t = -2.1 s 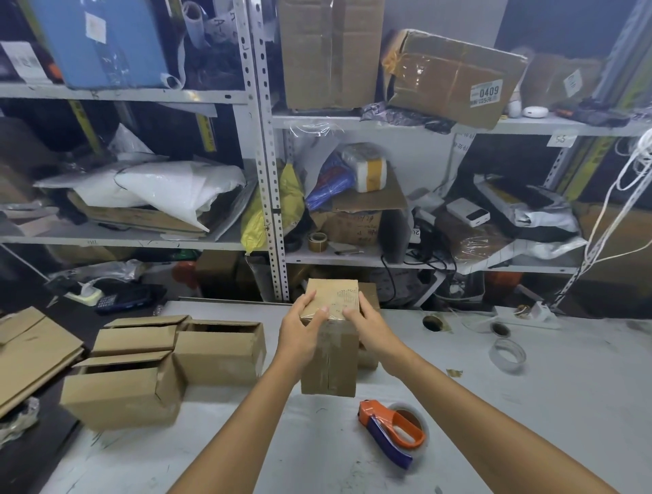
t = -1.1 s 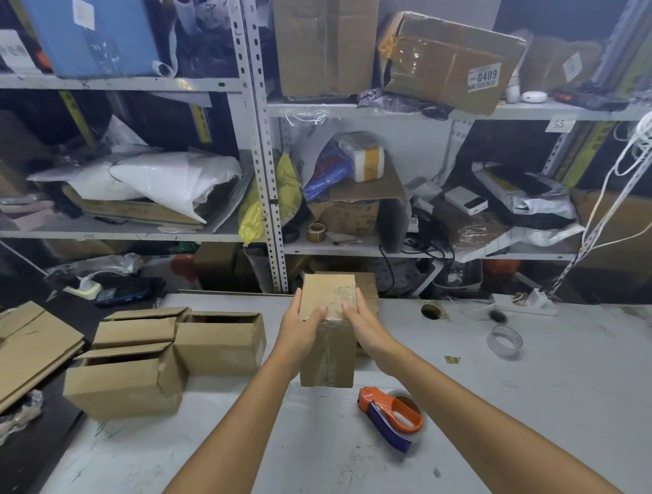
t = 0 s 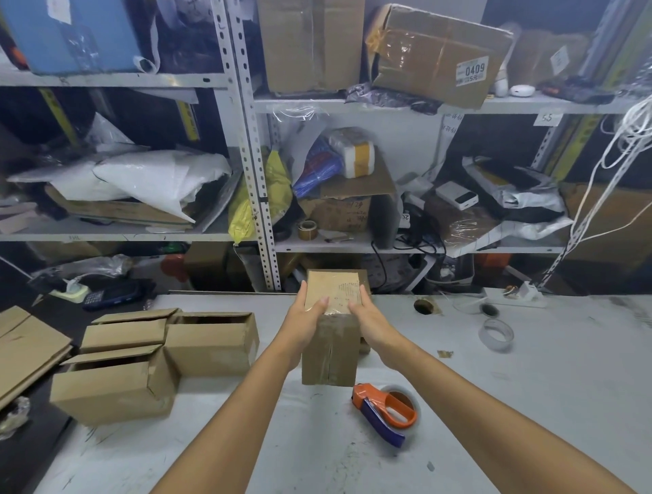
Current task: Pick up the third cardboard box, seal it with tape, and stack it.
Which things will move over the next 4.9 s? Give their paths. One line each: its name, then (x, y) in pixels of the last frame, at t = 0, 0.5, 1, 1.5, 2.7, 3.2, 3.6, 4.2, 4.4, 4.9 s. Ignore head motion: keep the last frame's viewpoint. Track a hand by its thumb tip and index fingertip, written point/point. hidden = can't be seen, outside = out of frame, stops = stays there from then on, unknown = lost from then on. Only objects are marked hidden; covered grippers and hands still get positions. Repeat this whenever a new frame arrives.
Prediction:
small taped cardboard box: (331, 327) (324, 341) (327, 313) (334, 313) (318, 304) (313, 386) (314, 408) stops
orange and blue tape dispenser: (386, 412) (386, 412) (386, 412) (386, 412) (386, 412) (386, 412) (386, 412) (373, 390) (363, 363) (331, 336)
left hand: (327, 292)/(303, 279) (323, 282)/(309, 272) (325, 308)/(314, 288) (328, 305)/(312, 276) (313, 286)/(293, 271) (306, 368)/(306, 356) (307, 388)/(307, 378) (308, 388)/(291, 370) (314, 357)/(299, 339) (311, 319)/(314, 324)
right hand: (351, 299)/(361, 285) (336, 287)/(338, 271) (358, 276)/(353, 271) (348, 288)/(358, 261) (329, 298)/(330, 287) (323, 378)/(323, 366) (331, 387)/(335, 394) (379, 404)/(377, 367) (373, 374)/(362, 340) (328, 350)/(326, 315)

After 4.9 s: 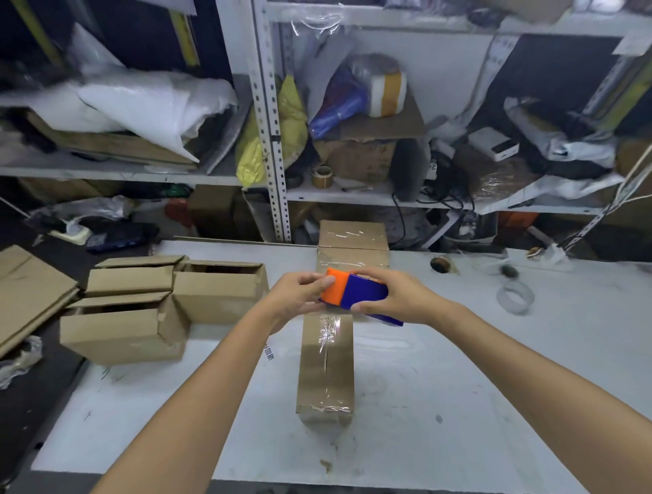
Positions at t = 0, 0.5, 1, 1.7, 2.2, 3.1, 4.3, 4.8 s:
orange and blue tape dispenser: (360, 295) (353, 300) (377, 300) (334, 310) (332, 322) (391, 310) (391, 323) (409, 335)
left hand: (332, 275)/(334, 280) (321, 288)/(326, 296) (307, 289)/(312, 297) (285, 299)/(274, 295) (279, 316)/(269, 313) (290, 297)/(282, 293) (323, 316)/(324, 315) (323, 316)/(320, 312)
right hand: (351, 308)/(348, 271) (344, 315)/(339, 279) (368, 311)/(364, 283) (328, 326)/(323, 292) (337, 344)/(321, 303) (379, 324)/(375, 292) (375, 331)/(375, 310) (394, 341)/(393, 318)

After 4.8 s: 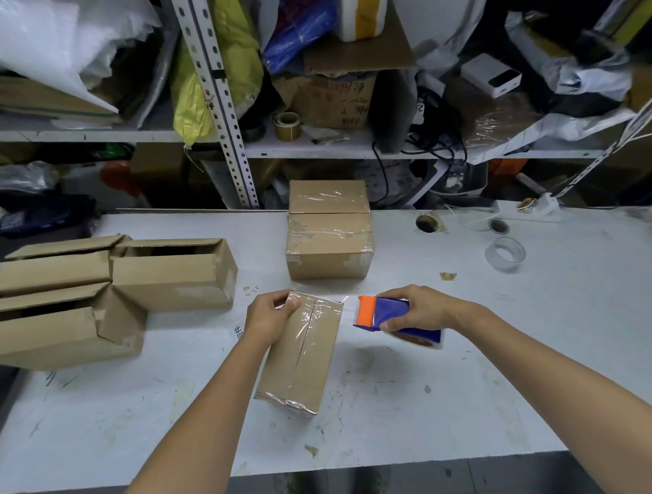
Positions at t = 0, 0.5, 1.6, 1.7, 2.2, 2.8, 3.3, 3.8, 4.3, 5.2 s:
small taped cardboard box: (300, 352) (305, 351) (309, 335) (315, 320) (321, 282) (333, 257) (314, 253) (315, 248) (315, 248) (305, 249)
orange and blue tape dispenser: (397, 318) (376, 326) (381, 340) stops
left hand: (298, 298)/(295, 292) (298, 300)/(297, 294) (295, 270)/(302, 260) (296, 254)/(297, 239) (285, 194)/(259, 175) (318, 195)/(267, 178) (299, 208)/(251, 180) (290, 190)/(265, 164) (298, 203)/(263, 170) (285, 195)/(258, 174)
right hand: (380, 324)/(377, 294) (357, 327)/(363, 300) (343, 268)/(341, 260) (330, 246)/(331, 236) (325, 205)/(336, 163) (343, 198)/(333, 162) (336, 201)/(338, 168) (348, 193)/(335, 169) (343, 203)/(330, 173) (332, 199)/(327, 168)

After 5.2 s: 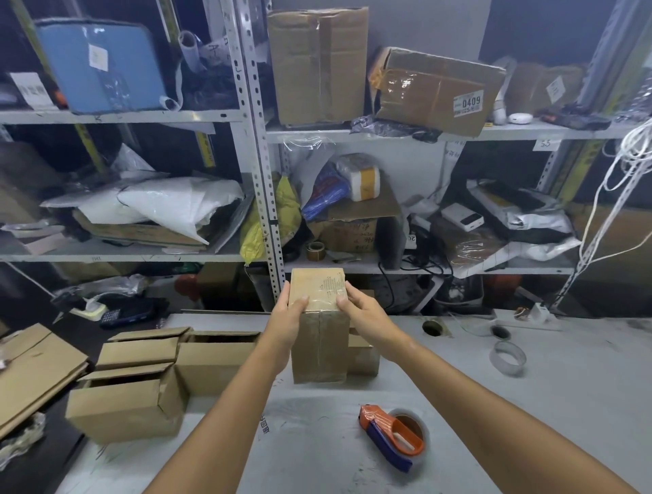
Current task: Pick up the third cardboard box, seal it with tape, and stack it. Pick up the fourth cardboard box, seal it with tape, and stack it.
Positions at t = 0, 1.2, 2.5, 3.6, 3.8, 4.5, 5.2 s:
small taped cardboard box: (319, 325) (323, 362) (343, 375) stops
small cardboard box: (127, 404) (127, 404) (127, 404) (127, 404) (127, 404) (130, 403) (159, 431)
open-flapped cardboard box: (216, 363) (216, 363) (216, 363) (216, 363) (216, 363) (216, 363) (231, 361)
left hand: (309, 293)/(294, 282) (339, 330)/(337, 309) (321, 351)/(310, 348) (267, 376)/(263, 368) (233, 378)/(231, 371) (74, 380)/(70, 375) (106, 411)/(116, 419)
right hand: (337, 296)/(335, 278) (339, 325)/(339, 302) (361, 353)/(369, 355) (349, 348)/(359, 354) (293, 353)/(300, 349) (155, 364)/(168, 379) (182, 400)/(186, 402)

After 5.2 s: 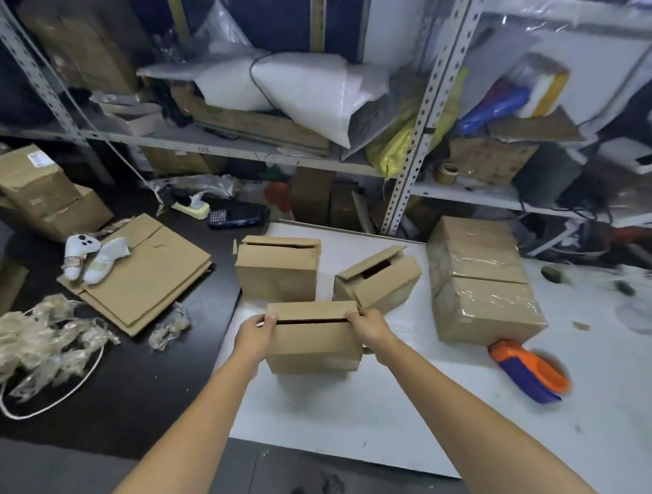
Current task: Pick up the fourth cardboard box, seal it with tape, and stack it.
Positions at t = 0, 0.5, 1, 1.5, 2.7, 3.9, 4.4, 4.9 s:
orange and blue tape dispenser: (531, 371) (531, 371) (531, 371) (528, 366) (551, 375) (540, 374) (525, 375) (526, 375)
small cardboard box: (314, 337) (418, 374) (472, 380) (473, 379) (512, 393) stops
left hand: (273, 312)/(278, 321) (388, 352)/(377, 355) (451, 351)/(430, 355) (450, 360)/(427, 352) (486, 364)/(464, 356) (439, 368)/(438, 365) (454, 381)/(446, 376) (467, 364)/(466, 366)
right hand: (350, 313)/(347, 315) (467, 352)/(460, 358) (526, 365)/(515, 365) (530, 369)/(535, 360) (558, 381)/(536, 352) (542, 385)/(527, 359) (522, 384)/(513, 359) (523, 383)/(516, 361)

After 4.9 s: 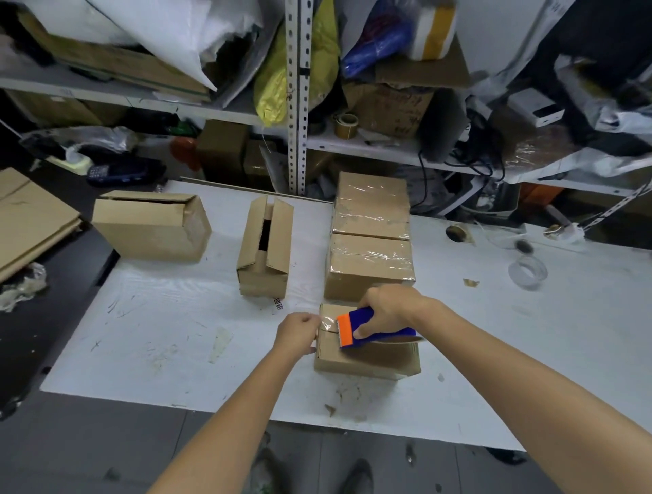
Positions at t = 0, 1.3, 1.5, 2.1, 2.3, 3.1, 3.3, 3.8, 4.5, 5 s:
orange and blue tape dispenser: (377, 328) (455, 341) (466, 344) (440, 350) (453, 353) (441, 350) (436, 346) (434, 343) (463, 322) (484, 329)
left hand: (321, 319)/(323, 321) (384, 324)/(375, 300) (382, 325)/(375, 301) (381, 324)/(376, 303) (382, 323)/(375, 303) (353, 329)/(355, 308) (349, 332)/(352, 312) stops
right hand: (353, 335)/(362, 314) (433, 345)/(434, 316) (445, 346)/(445, 320) (428, 355)/(436, 342) (434, 352)/(440, 340) (417, 347)/(421, 322) (415, 342)/(419, 318) (413, 342)/(415, 317) (446, 324)/(443, 302) (467, 332)/(461, 307)

